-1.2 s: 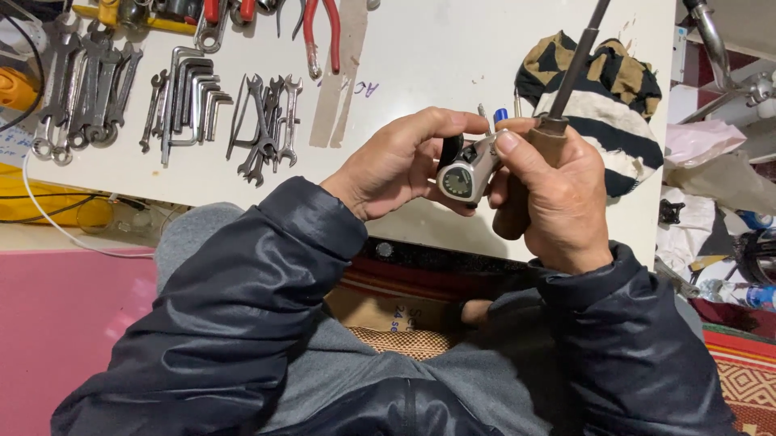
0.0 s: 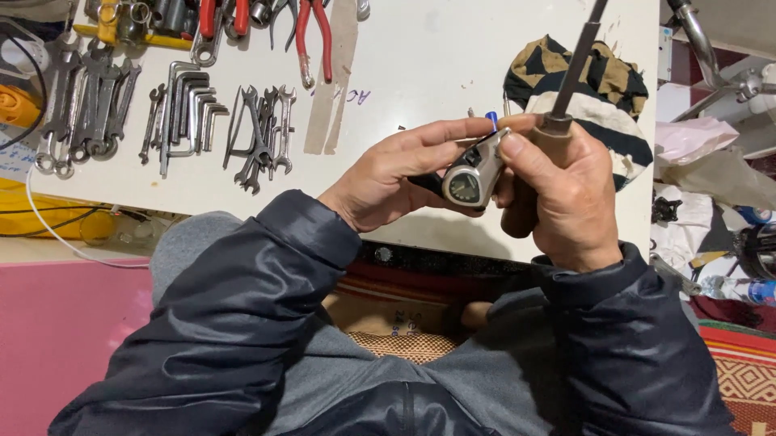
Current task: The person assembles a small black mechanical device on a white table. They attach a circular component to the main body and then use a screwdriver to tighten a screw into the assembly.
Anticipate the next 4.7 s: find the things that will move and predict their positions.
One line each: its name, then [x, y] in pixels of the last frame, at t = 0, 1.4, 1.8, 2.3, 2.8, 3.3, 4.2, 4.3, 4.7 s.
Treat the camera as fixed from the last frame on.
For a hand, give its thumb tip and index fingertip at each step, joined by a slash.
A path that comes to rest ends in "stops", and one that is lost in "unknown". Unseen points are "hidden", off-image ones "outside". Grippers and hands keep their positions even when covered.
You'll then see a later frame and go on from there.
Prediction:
black and silver gear shifter: [470, 174] [454, 176] [449, 176] [448, 183] [446, 171] [418, 148] [403, 148] [402, 148] [396, 147]
large wooden-handled screwdriver: [557, 122] [528, 131] [521, 130] [513, 140] [515, 132] [497, 138] [469, 182] stops
small orange-handled screwdriver: [460, 125] [460, 125] [460, 125] [460, 125] [460, 125] [460, 125] [460, 125] [454, 153] [456, 157]
blue-handled screwdriver: [492, 119] [492, 119] [492, 119] [492, 119] [492, 119] [492, 119] [492, 119] [492, 119] [485, 141]
left hand: [452, 149]/[491, 128] [452, 111]/[510, 133] [444, 112]/[503, 134] [457, 129]/[496, 142] [453, 124]/[496, 138] [415, 105]/[441, 131] [401, 104]/[417, 131] [398, 103]/[417, 131] [388, 101]/[412, 135]
right hand: [506, 135]/[503, 131] [485, 146]/[478, 140] [480, 147]/[479, 136] [471, 157]/[469, 145] [479, 143]/[485, 141] [480, 144]/[481, 157] [466, 198]/[481, 191] [467, 199]/[482, 189] [467, 201]/[487, 187]

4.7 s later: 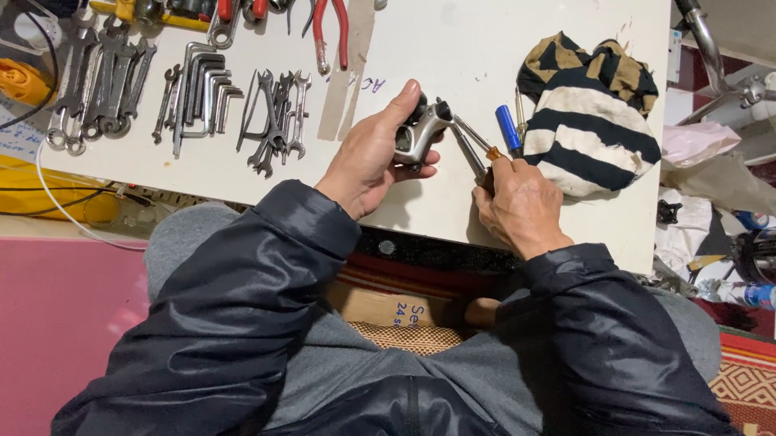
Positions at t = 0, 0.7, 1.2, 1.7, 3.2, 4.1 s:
black and silver gear shifter: [420, 131] [416, 140] [419, 143] [444, 155] [420, 134] [325, 80]
left hand: [417, 83]/[435, 121] [418, 95]/[431, 120] [416, 116]/[423, 111] [446, 130]/[459, 151] [416, 104]/[434, 125] [304, 46]/[335, 48]
right hand: [480, 192]/[500, 180] [473, 207]/[497, 177] [476, 189]/[502, 159] [465, 166]/[460, 145] [473, 139]/[475, 122] [441, 112]/[443, 113]

